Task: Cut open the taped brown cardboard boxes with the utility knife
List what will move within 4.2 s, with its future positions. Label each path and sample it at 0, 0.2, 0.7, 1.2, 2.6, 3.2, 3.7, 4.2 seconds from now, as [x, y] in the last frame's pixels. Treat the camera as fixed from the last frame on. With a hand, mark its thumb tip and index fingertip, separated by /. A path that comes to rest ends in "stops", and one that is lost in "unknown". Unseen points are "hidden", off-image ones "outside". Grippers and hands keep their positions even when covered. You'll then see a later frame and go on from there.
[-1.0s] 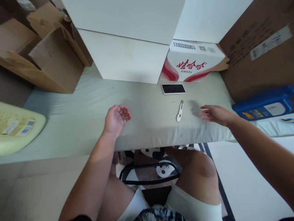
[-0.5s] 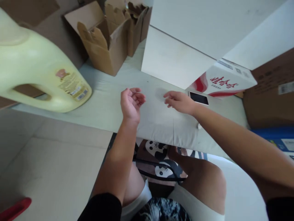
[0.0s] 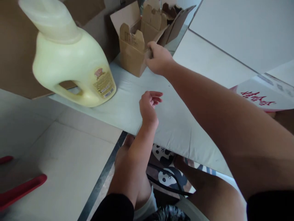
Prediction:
brown cardboard box with taped bottom: [138, 42] [152, 57] [192, 117] [193, 119] [190, 122] [179, 116] [201, 99] [199, 117]
left hand: [144, 92]/[157, 96] [126, 93]/[138, 90] [153, 93]/[159, 95] [189, 93]/[194, 94] unknown
right hand: [153, 53]/[148, 48] [172, 77]/[170, 68] [235, 129]/[235, 124] [233, 141]/[251, 131] [228, 142]/[223, 138] [231, 135]/[216, 128] [221, 147]/[226, 128] [241, 142]/[230, 132]

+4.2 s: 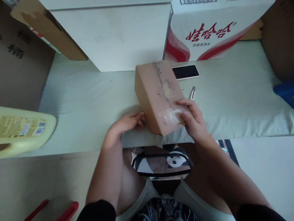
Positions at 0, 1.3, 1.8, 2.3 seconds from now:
brown cardboard box with taped bottom: [160, 97] [147, 103] stops
white utility knife: [192, 95] [187, 99] [181, 100] hidden
left hand: [146, 110]/[144, 120] [129, 98]/[124, 86] [130, 100]/[124, 87] [131, 100]/[125, 87]
right hand: [182, 113]/[176, 104] [185, 110]/[183, 103] [189, 104]/[187, 104] unknown

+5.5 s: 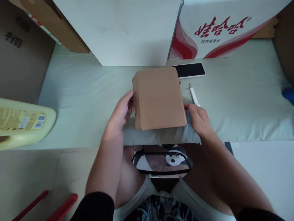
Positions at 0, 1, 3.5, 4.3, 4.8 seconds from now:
brown cardboard box with taped bottom: [158, 98] [156, 93] [165, 121] [148, 94] [293, 103]
right hand: [189, 105]/[181, 111] [175, 114]/[174, 114] [193, 99]/[201, 88] [175, 115]/[176, 121] [271, 143]/[269, 150]

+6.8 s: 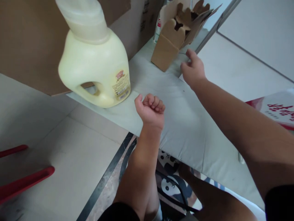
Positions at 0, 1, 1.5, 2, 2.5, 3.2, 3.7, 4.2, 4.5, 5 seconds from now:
brown cardboard box with torn tape: [171, 38] [198, 87] [219, 126] [233, 133] [229, 131] [221, 123] [268, 110] [242, 130] [232, 131] [233, 132]
left hand: [139, 95]/[147, 107] [143, 94]/[154, 100] [176, 91]/[190, 99] [223, 107]/[213, 104] [222, 108]/[212, 100] [217, 107]/[218, 104] unknown

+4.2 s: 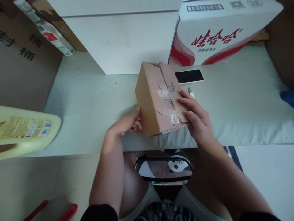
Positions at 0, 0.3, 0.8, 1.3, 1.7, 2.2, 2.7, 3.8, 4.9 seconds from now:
brown cardboard box with torn tape: [161, 98] [149, 106] [152, 107] [153, 105] [154, 102] stops
white utility knife: [192, 95] [192, 95] [192, 95] [192, 102] [190, 96] [221, 116] hidden [187, 148] [187, 151]
left hand: [143, 106]/[143, 126] [129, 99]/[123, 85] [138, 104]/[130, 85] unknown
right hand: [185, 113]/[176, 102] [169, 122]/[162, 113] [177, 117]/[168, 110] [191, 109]/[191, 98] [191, 105]/[187, 96] [208, 111]/[210, 110] unknown

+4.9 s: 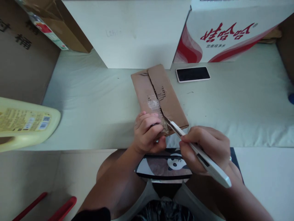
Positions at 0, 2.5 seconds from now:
brown cardboard box with torn tape: [159, 99] [140, 90]
white utility knife: [200, 153] [212, 135]
left hand: [164, 135]/[162, 131] [121, 111]/[112, 104]
right hand: [184, 141]/[187, 149] [200, 128]/[199, 131]

